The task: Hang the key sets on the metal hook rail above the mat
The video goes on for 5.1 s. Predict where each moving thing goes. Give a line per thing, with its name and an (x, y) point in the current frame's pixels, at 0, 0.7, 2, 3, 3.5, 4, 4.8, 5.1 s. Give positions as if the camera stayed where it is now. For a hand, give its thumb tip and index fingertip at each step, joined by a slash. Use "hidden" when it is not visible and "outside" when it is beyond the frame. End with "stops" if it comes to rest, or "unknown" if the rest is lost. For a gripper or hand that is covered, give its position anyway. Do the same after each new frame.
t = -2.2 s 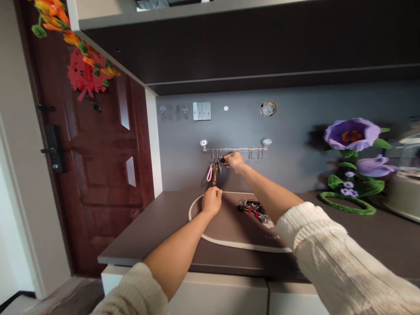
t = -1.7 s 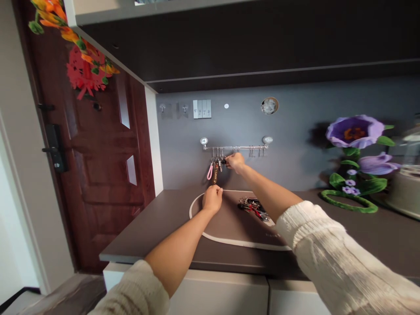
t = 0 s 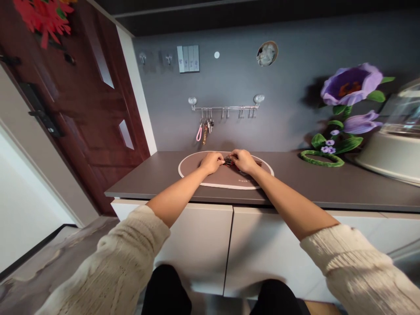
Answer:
small key set with black head: (228, 161) (225, 160) (226, 153) (224, 122) stops
left hand: (224, 162)/(224, 162) (219, 155)/(222, 157) (216, 149)/(217, 152) (218, 151)/(220, 155) (218, 151)/(219, 155) (218, 152)/(219, 155) (222, 158)/(223, 157) (225, 158)/(224, 160)
right hand: (231, 156)/(228, 158) (227, 158)/(224, 158) (229, 145)/(228, 148) (228, 119)/(226, 121) (227, 119)/(225, 121) (226, 123)/(224, 125) (236, 147)/(233, 149) (237, 153)/(233, 154)

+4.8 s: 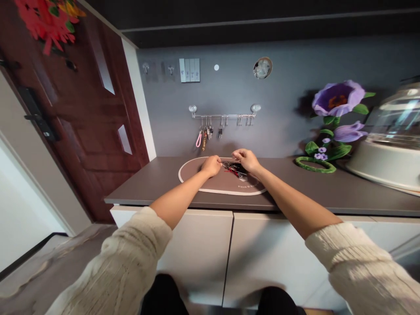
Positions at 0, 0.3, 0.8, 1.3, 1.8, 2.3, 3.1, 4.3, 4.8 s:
silver key set on ring: hidden hidden (228, 165) (228, 163) (228, 160) (230, 158) (231, 133) (227, 134) (227, 134)
left hand: (221, 163)/(221, 163) (224, 164)/(223, 165) (224, 164)/(224, 164) (224, 158)/(224, 158) (226, 155)/(225, 155) (231, 154)/(228, 154) (223, 156)/(224, 161) stops
right hand: (234, 153)/(232, 156) (235, 159)/(232, 160) (234, 160)/(230, 160) (231, 161)/(228, 161) (231, 157)/(230, 158) (234, 154)/(233, 157) (234, 128)/(233, 130) (230, 130)/(229, 131) (232, 132)/(231, 133)

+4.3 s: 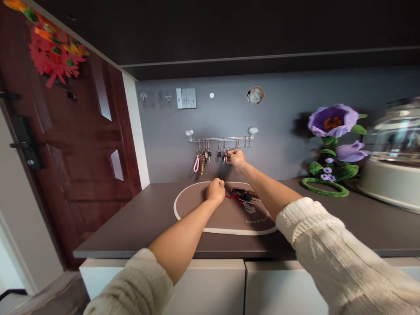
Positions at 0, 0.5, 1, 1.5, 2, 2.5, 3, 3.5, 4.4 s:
key set with red strap: (237, 199) (237, 199) (237, 199) (237, 199) (237, 199) (238, 199) (236, 196) (238, 194) (237, 182)
left hand: (222, 181)/(224, 187) (221, 181)/(224, 186) (222, 184)/(224, 184) (226, 189)/(229, 184) (227, 191)/(228, 184) (227, 191)/(227, 184) (226, 191)/(227, 185) (226, 188)/(227, 181) (237, 189)/(236, 188)
right hand: (228, 153)/(227, 154) (230, 154)/(229, 155) (235, 157)/(234, 158) (239, 176)/(238, 177) (238, 186)/(237, 185) (236, 197)/(234, 196) (235, 195)/(235, 201) (236, 184)/(236, 188) (240, 168)/(242, 171)

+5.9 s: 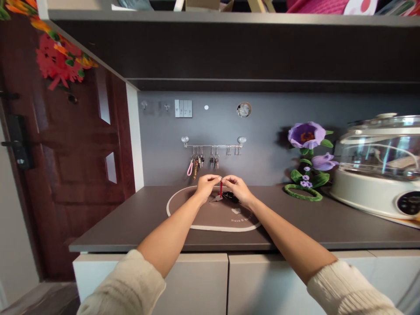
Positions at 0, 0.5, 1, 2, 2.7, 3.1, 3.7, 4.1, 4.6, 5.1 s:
key set with red strap: (221, 189) (226, 177) (227, 162) (227, 165) stops
left hand: (221, 178)/(221, 177) (215, 175)/(216, 182) (217, 180)/(219, 186) (217, 181)/(219, 186) (219, 184)/(221, 187) (221, 187)/(223, 189) (220, 193)/(222, 193) (219, 194)/(222, 193) (220, 194)/(222, 193) (220, 189)/(222, 190)
right hand: (222, 180)/(222, 182) (226, 167)/(227, 168) (229, 153)/(230, 154) (229, 159)/(229, 158) (226, 163)/(224, 164) (228, 170)/(223, 169) (231, 194)/(230, 194) (230, 197)/(229, 197) (231, 194)/(229, 195) (232, 187)/(232, 189)

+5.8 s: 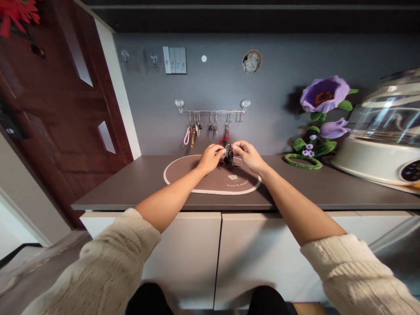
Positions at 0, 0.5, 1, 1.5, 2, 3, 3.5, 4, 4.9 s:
black keys with brown leather fob: (229, 156) (228, 156) (228, 153) (235, 140) (238, 132) (234, 133) stops
dark key bunch on metal ring: (222, 153) (222, 153) (222, 153) (222, 153) (222, 153) (222, 153) (222, 153) (222, 153) (224, 163)
left hand: (224, 150)/(225, 151) (224, 148)/(225, 152) (223, 147)/(224, 150) (221, 149)/(223, 153) (221, 150)/(223, 154) (220, 150)/(222, 154) (219, 149)/(221, 153) (217, 149)/(220, 152) (220, 160)/(222, 160)
right hand: (233, 146)/(232, 149) (230, 147)/(231, 150) (232, 146)/(232, 148) (240, 131)/(239, 136) (240, 120)/(239, 124) (235, 121)/(237, 125) (234, 126)/(235, 127) (236, 127)/(236, 128) (229, 160)/(231, 162)

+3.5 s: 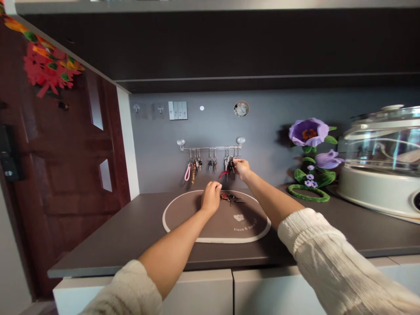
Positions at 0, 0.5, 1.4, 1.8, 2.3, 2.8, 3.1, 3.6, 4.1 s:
dark key bunch on metal ring: (232, 199) (232, 199) (229, 200) (229, 198) (228, 194) (224, 195) (224, 194) (230, 185) (239, 166)
left hand: (219, 185)/(222, 189) (218, 185)/(220, 188) (222, 196)/(224, 196) (221, 196)/(223, 195) (222, 190)/(223, 188) (222, 187)/(223, 190) (220, 185)/(222, 188) (221, 187)/(223, 190) (222, 189)/(223, 193)
right hand: (232, 160)/(233, 162) (233, 162)/(234, 163) (231, 196)/(233, 198) (232, 190)/(231, 191) (229, 184)/(228, 186) (225, 185)/(225, 186) (224, 187)/(225, 189) (233, 178)/(234, 181) (240, 161)/(240, 161)

